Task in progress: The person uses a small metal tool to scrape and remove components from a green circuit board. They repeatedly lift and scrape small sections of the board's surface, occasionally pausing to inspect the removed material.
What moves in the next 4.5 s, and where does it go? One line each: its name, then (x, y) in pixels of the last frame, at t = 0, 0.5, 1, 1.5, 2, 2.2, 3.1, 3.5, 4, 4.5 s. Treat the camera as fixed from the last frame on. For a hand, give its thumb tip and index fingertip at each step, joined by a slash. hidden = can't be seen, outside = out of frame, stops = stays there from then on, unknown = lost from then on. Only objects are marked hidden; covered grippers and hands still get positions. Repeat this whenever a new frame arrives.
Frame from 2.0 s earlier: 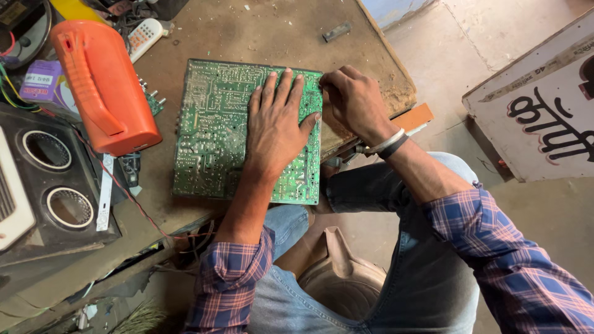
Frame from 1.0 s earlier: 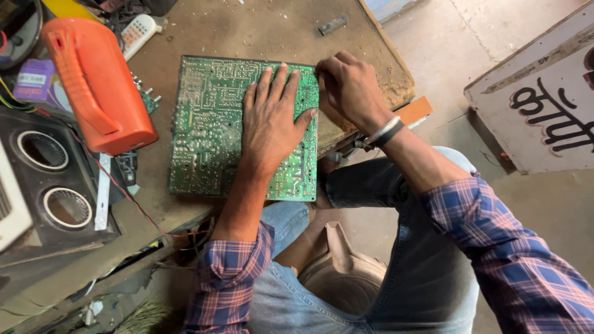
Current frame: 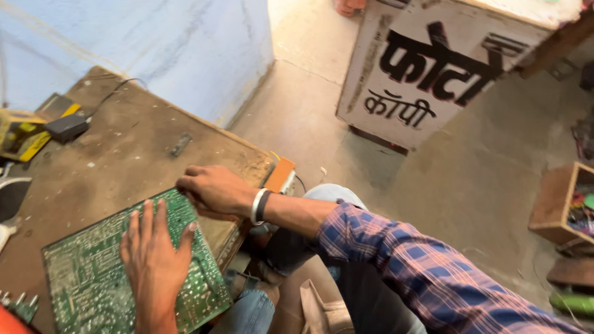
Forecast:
small orange scraper blade: hidden hidden hidden hidden hidden hidden hidden hidden (177, 202) (177, 185)
left hand: (194, 224)/(159, 202) (196, 226)/(162, 203) (194, 226)/(160, 203) (194, 226)/(160, 202) (191, 224)/(156, 204) (190, 226)/(156, 205) (193, 222)/(170, 198) (191, 226)/(167, 201) (179, 223)/(163, 209) (178, 225)/(137, 209)
right hand: (192, 197)/(186, 192) (193, 200)/(187, 192) (194, 200)/(189, 192) (192, 199)/(186, 192) (190, 198)/(183, 191) (184, 194)/(179, 188) (191, 183)/(187, 179) (189, 194)/(181, 187) (173, 213)/(167, 207) (180, 192)/(168, 181)

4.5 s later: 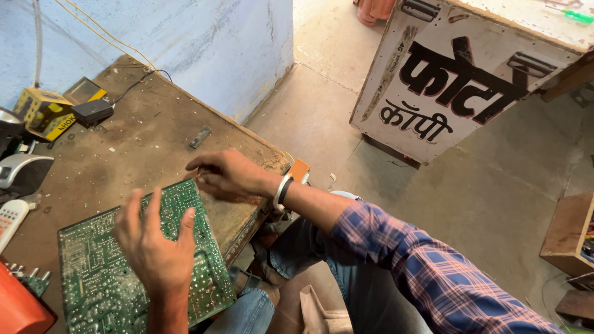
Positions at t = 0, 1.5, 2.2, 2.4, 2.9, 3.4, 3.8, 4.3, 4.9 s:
green circuit board: (144, 263) (146, 266) (144, 271) (142, 272) (125, 253) (125, 249) (125, 248) (131, 240) (133, 241)
small orange scraper blade: (197, 173) hidden hidden hidden hidden hidden hidden hidden (213, 176)
left hand: (194, 213)/(157, 193) (226, 233)/(193, 192) (224, 237)/(199, 192) (221, 241)/(197, 193) (209, 245)/(206, 193) (213, 227)/(163, 192) (212, 228)/(161, 192) (219, 219)/(161, 190) (220, 220)/(162, 190)
right hand: (199, 180)/(188, 169) (211, 162)/(207, 160) (199, 188)/(194, 180) (195, 181)/(192, 177) (205, 182)/(203, 177) (210, 194)/(203, 183) (211, 189)/(208, 185) (224, 167)/(223, 162) (217, 174)/(219, 172)

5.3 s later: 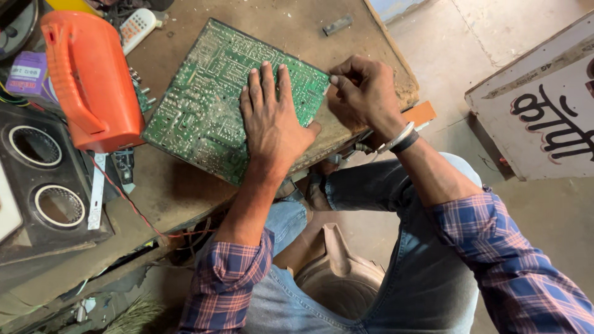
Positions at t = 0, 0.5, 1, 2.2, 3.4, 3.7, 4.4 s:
green circuit board: (236, 104) (248, 103) (266, 109) (256, 119) (262, 97) stops
small orange scraper blade: (329, 76) hidden hidden hidden (270, 59) (274, 75) (284, 108)
left hand: (317, 123)/(279, 63) (313, 125)/(282, 64) (312, 129)/(282, 68) (306, 135)/(276, 74) (278, 66)/(269, 58) (269, 73)/(267, 71) (287, 115)/(279, 93)
right hand: (332, 77)/(334, 76) (343, 76)/(333, 72) (332, 83)/(333, 80) (327, 90)/(328, 87) (278, 54)/(274, 55) (274, 67)/(268, 68) (294, 104)/(289, 102)

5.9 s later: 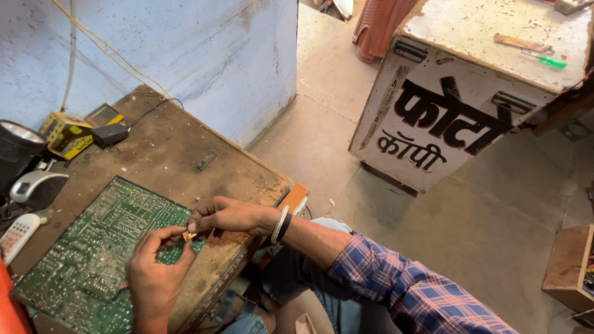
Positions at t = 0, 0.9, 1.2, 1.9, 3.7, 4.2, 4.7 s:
small orange scraper blade: (187, 237) hidden hidden (182, 216) (184, 230) (180, 216) (177, 219)
left hand: (191, 243)/(181, 228) (191, 238)/(182, 236) (188, 234)/(180, 231) (178, 231)/(172, 231) (177, 235)/(170, 235) (172, 225)/(166, 229) (168, 228)/(164, 229)
right hand: (192, 228)/(193, 233) (190, 235)/(195, 224) (192, 229)/(192, 219) (309, 114)/(304, 134) (222, 146)/(224, 131) (302, 107)/(298, 124) (294, 86)/(312, 71)

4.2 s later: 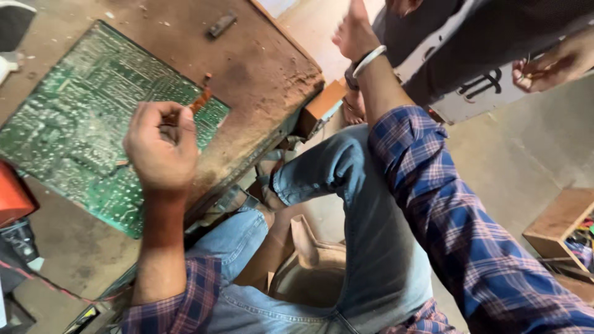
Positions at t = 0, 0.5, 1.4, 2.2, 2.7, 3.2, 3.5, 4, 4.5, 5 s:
small orange scraper blade: (199, 101) (195, 104) (184, 108) (211, 101) (223, 98) (224, 97) (226, 100) stops
left hand: (188, 111)/(180, 115) (183, 113)/(177, 113) (193, 107)/(176, 102) (208, 117)/(193, 103) (213, 123)/(196, 111) (215, 123)/(201, 112) (216, 126)/(202, 114) (217, 125)/(203, 116) (218, 125)/(205, 115) (214, 128)/(200, 117)
right hand: outside/(339, 19) outside (195, 106)/(180, 90) (214, 109)/(196, 96) (219, 119)/(206, 104) (219, 117)/(208, 106) (218, 120)/(208, 111) stops

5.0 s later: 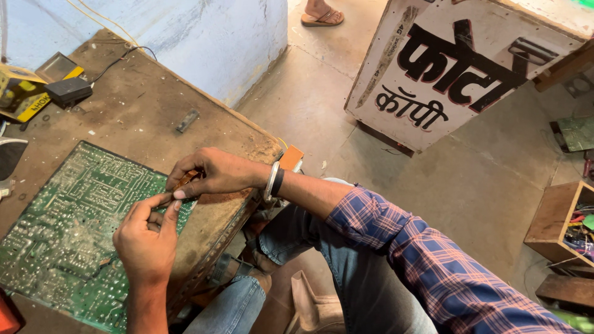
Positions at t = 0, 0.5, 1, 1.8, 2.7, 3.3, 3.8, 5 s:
green circuit board: (84, 237) (84, 237) (84, 237) (84, 237) (100, 226) (105, 220) (108, 220) (91, 227)
small orange scraper blade: (187, 179) (194, 174) (177, 183) (182, 158) hidden hidden hidden hidden
left hand: (180, 203)/(167, 196) (179, 197)/(170, 193) (176, 194)/(156, 188) (178, 191)/(164, 179) (200, 203)/(167, 172) (201, 205)/(175, 176) (211, 201)/(181, 180) (202, 193)/(145, 165)
right hand: (179, 199)/(169, 192) (183, 193)/(176, 186) (185, 180)/(176, 174) (185, 159)/(182, 158) (193, 172)/(188, 168) (205, 179)/(187, 168) (197, 171)/(195, 167) (185, 173)/(178, 167)

